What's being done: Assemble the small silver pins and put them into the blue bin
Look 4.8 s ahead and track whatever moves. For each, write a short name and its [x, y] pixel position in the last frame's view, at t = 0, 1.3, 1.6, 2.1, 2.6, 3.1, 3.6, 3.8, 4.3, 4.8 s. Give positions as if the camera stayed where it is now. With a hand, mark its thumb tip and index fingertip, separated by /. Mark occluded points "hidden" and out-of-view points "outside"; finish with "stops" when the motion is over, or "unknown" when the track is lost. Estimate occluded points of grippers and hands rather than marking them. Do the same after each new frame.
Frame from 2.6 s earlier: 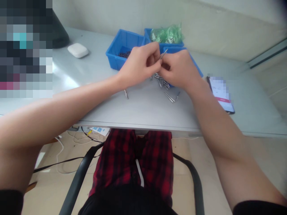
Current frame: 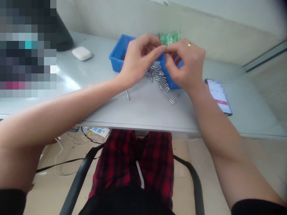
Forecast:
small silver pin: [160, 39] [176, 85] [166, 88] [159, 87] [161, 90] [172, 88] [185, 68] hidden hidden hidden
left hand: [163, 48]/[155, 53] [161, 78]/[160, 82] [160, 81]/[158, 84] [159, 84]/[157, 86] [154, 85]/[154, 88] [155, 85]/[154, 88] [157, 89]/[156, 90] [157, 89]/[155, 91] [155, 84]/[156, 83] [150, 81]/[152, 84]
right hand: [165, 57]/[162, 59] [159, 73]/[175, 82] [162, 81]/[166, 88] [160, 88]/[163, 93] [163, 89]/[162, 92] [172, 84]/[170, 80] [191, 63]/[187, 62] [185, 66]/[182, 66] [176, 60]/[170, 61] [163, 64]/[158, 65]

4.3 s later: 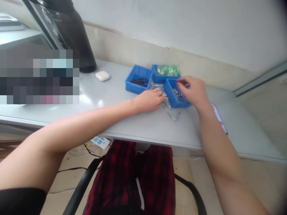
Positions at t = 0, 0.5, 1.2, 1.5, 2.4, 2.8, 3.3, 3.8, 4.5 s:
small silver pin: hidden hidden hidden hidden [168, 83] [168, 80] [168, 85] [165, 77] [164, 79]
left hand: [159, 101]/[159, 100] [154, 98]/[156, 101] [159, 101]/[159, 102] [166, 94]/[167, 95] [167, 78]/[167, 80] [163, 80]/[163, 83] [167, 87]/[166, 92] [169, 77]/[166, 85] [167, 78]/[167, 78]
right hand: [176, 84]/[172, 84] [166, 87]/[162, 87] [164, 89]/[161, 90] [167, 86]/[162, 88] [163, 85]/[163, 90] [171, 79]/[167, 87] [167, 83]/[167, 91] [166, 86]/[161, 80] [169, 81]/[162, 81]

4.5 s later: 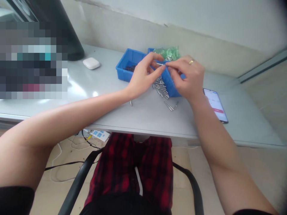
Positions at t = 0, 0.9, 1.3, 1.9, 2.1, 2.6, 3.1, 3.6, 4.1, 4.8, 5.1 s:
small silver pin: [160, 64] [163, 64] [166, 64] [162, 61] [164, 61] [163, 62] [161, 66] [166, 64] hidden hidden hidden
left hand: [164, 62]/[165, 64] [166, 65]/[163, 73] [166, 64]/[163, 73] [166, 60]/[160, 70] [166, 61]/[161, 69] [167, 64]/[162, 68] [166, 64]/[162, 69] [165, 69]/[165, 73] [161, 90]/[165, 93] [155, 91]/[155, 91] [155, 90]/[157, 91]
right hand: [166, 66]/[158, 68] [162, 72]/[156, 67] [168, 67]/[159, 65] [159, 75]/[157, 68] [161, 71]/[158, 67] [166, 66]/[162, 62] [165, 68]/[162, 71] [170, 63]/[169, 65] [178, 78]/[173, 77] [173, 75]/[168, 77] [170, 73]/[165, 74]

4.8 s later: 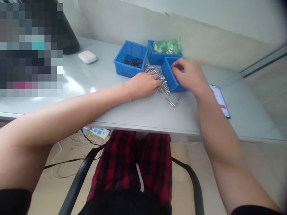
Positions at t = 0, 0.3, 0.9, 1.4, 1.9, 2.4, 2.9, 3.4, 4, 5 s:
small silver pin: hidden hidden [166, 69] [164, 69] [170, 64] [169, 61] [164, 65] [164, 67] [163, 65] [165, 69]
left hand: [155, 87]/[155, 87] [156, 86]/[157, 87] [160, 71]/[163, 74] [161, 71]/[164, 73] [160, 65]/[164, 69] [162, 64]/[163, 68] [161, 65]/[163, 68] [160, 69]/[160, 70] [160, 70]/[159, 71] [158, 76]/[159, 76]
right hand: [174, 70]/[168, 72] [171, 68]/[166, 69] [165, 68]/[163, 72] [163, 68]/[162, 71] [165, 69]/[162, 65] [166, 66]/[167, 65] [162, 73]/[160, 67] [158, 75]/[158, 66] [161, 76]/[159, 69] [160, 77]/[167, 75]

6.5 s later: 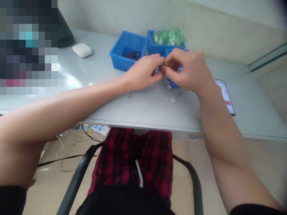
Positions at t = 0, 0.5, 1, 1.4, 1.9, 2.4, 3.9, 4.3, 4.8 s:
small silver pin: [163, 66] [164, 63] hidden hidden hidden hidden [166, 65] [167, 61] [166, 63]
left hand: [158, 73]/[157, 76] [158, 71]/[158, 72] [158, 71]/[159, 73] [158, 72]/[159, 74] [159, 73]/[158, 75] [158, 73]/[158, 75] [162, 69]/[160, 71] [164, 66]/[161, 68] [160, 69]/[161, 70]
right hand: [156, 72]/[168, 71] [160, 68]/[168, 70] [155, 66]/[165, 68] [156, 66]/[164, 68] [157, 67]/[165, 70] [158, 67]/[166, 70] [162, 62]/[167, 67] [162, 61]/[163, 67] [160, 61]/[165, 69]

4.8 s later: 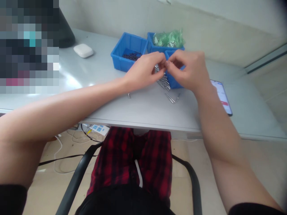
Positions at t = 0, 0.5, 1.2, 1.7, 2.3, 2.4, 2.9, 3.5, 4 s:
left hand: [159, 70]/[161, 71] [159, 71]/[161, 73] [160, 72]/[160, 77] [158, 75]/[160, 79] [158, 77]/[159, 80] stops
right hand: [160, 63]/[165, 71] [164, 67]/[167, 72] [162, 70]/[168, 73] [161, 72]/[165, 75] [160, 74]/[167, 75] [161, 74]/[167, 75] [166, 74]/[168, 74] [164, 75]/[169, 75] [162, 74]/[167, 76]

